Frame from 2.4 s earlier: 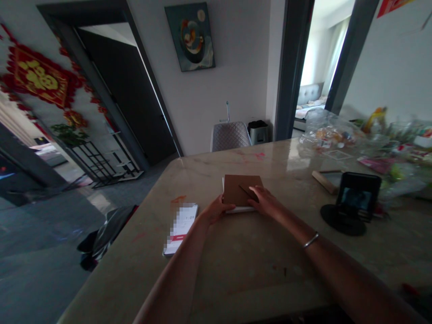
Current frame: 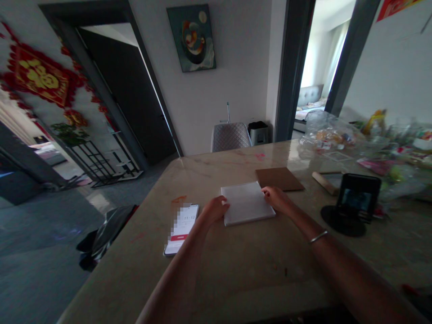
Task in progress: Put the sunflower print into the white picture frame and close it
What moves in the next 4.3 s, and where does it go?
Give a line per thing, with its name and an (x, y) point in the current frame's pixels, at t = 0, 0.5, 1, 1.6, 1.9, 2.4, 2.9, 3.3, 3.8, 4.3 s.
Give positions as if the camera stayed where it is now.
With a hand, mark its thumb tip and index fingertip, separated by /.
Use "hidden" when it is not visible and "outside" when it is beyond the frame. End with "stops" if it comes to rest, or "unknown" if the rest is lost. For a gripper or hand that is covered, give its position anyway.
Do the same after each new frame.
left hand: (228, 205)/(228, 202) (226, 199)/(227, 192) (226, 200)/(224, 194) (229, 201)/(226, 195) (231, 201)/(227, 194) (232, 200)/(230, 195) (234, 200)/(232, 195) (235, 197)/(234, 192) (233, 196)/(234, 191) (226, 192)/(230, 193)
right hand: (267, 196)/(259, 194) (260, 195)/(255, 188) (259, 195)/(256, 189) (256, 198)/(254, 190) (255, 200)/(252, 191) (252, 200)/(249, 191) (243, 211)/(243, 194) (242, 212)/(242, 192) (244, 234)/(236, 196) (241, 224)/(235, 199)

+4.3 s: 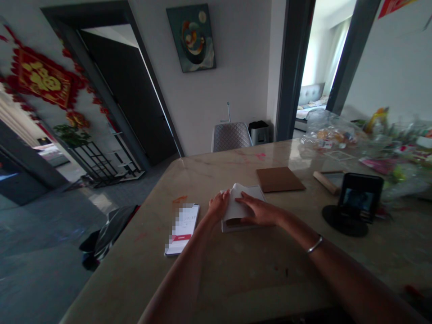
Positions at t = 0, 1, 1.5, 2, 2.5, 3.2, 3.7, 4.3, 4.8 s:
sunflower print: (240, 202) (244, 201) (245, 194) (255, 193) (243, 201) (244, 202) (244, 204) (247, 205) (244, 204)
left hand: (227, 192)/(230, 193) (228, 193)/(226, 186) (244, 199)/(244, 191) (237, 206)/(236, 199) unknown
right hand: (241, 224)/(236, 199) (246, 210)/(240, 201) (246, 194)/(240, 200) (260, 189)/(253, 184) (261, 194)/(254, 187) (262, 197)/(256, 188) (261, 198)/(255, 190) (261, 201)/(260, 197) (252, 196)/(250, 189)

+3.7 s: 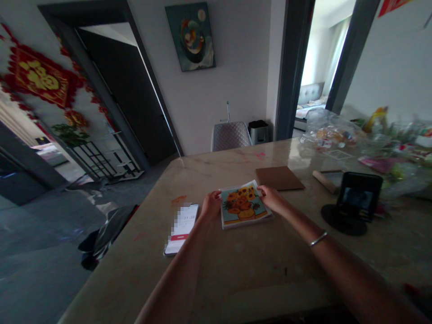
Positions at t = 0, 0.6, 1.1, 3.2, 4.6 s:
left hand: (221, 199)/(223, 192) (222, 201)/(230, 196) (227, 193)/(227, 190) (223, 223)/(225, 196) (236, 209)/(231, 195)
right hand: (260, 197)/(255, 189) (261, 200)/(259, 197) (251, 195)/(249, 188) (263, 218)/(252, 191) (253, 198)/(249, 191)

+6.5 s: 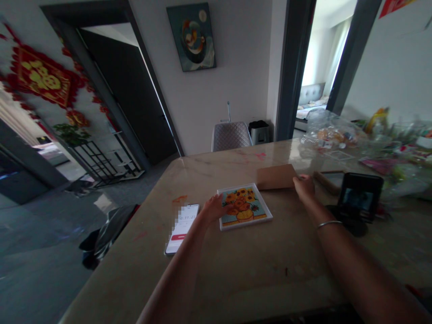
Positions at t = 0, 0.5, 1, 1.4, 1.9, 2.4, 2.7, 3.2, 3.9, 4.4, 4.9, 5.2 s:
brown backing board: (277, 176) (265, 175) (250, 184) (243, 187) (244, 181) (246, 174) (241, 182) (246, 198) stops
left hand: (235, 207)/(230, 197) (230, 228)/(234, 201) unknown
right hand: (294, 179)/(300, 175) (285, 179)/(282, 173) (272, 182)/(267, 178) (261, 184)/(258, 178) (257, 189)/(247, 182) (254, 185)/(255, 182) (257, 190)/(256, 186) (263, 188)/(261, 187) (262, 188)/(260, 189) (261, 190)/(259, 192) (261, 193)/(256, 193) (260, 194)/(256, 192)

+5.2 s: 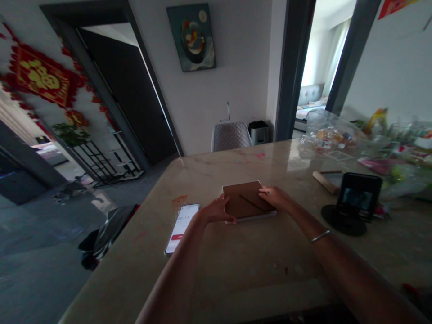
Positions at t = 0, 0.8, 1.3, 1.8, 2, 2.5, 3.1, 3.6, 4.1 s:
brown backing board: (248, 200) (247, 200) (248, 199) (248, 200) (248, 200) (248, 198) (249, 195) (247, 195) (244, 190)
white picture frame: (248, 202) (248, 202) (248, 202) (247, 202) (247, 202) (248, 200) (249, 197) (247, 195) (244, 191)
left hand: (236, 224)/(230, 197) (237, 222)/(230, 197) (238, 218)/(228, 197) (236, 212)/(230, 197) (236, 212)/(229, 197) (236, 210)/(231, 196) (232, 199)/(234, 200) (228, 197)/(231, 198) (228, 192)/(231, 195)
right hand: (260, 194)/(256, 192) (258, 204)/(256, 191) (261, 197)/(256, 191) (262, 196)/(257, 191) (262, 196)/(259, 192) (263, 192)/(259, 188) (266, 189)/(261, 183) (264, 189)/(261, 185) (261, 194)/(260, 194)

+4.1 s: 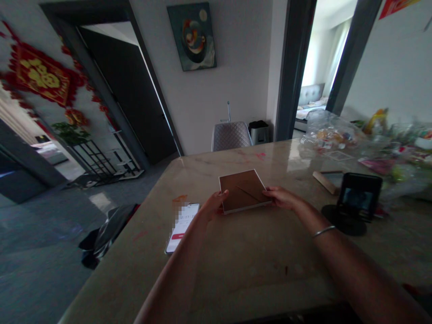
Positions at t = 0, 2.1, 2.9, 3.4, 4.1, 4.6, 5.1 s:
brown backing board: (244, 190) (246, 188) (245, 194) (246, 198) (249, 206) stops
white picture frame: (244, 191) (246, 189) (245, 196) (246, 200) (249, 207) stops
left hand: (228, 191)/(231, 195) (227, 196)/(229, 200) (229, 199)/(231, 202) (230, 202)/(231, 209) (229, 204)/(226, 214) (228, 194)/(221, 191) (226, 190)/(217, 169)
right hand: (262, 193)/(260, 193) (264, 185)/(263, 191) (260, 193)/(260, 187) (254, 199)/(251, 194) (255, 202)/(251, 202) (258, 192)/(256, 188) (270, 179)/(271, 159)

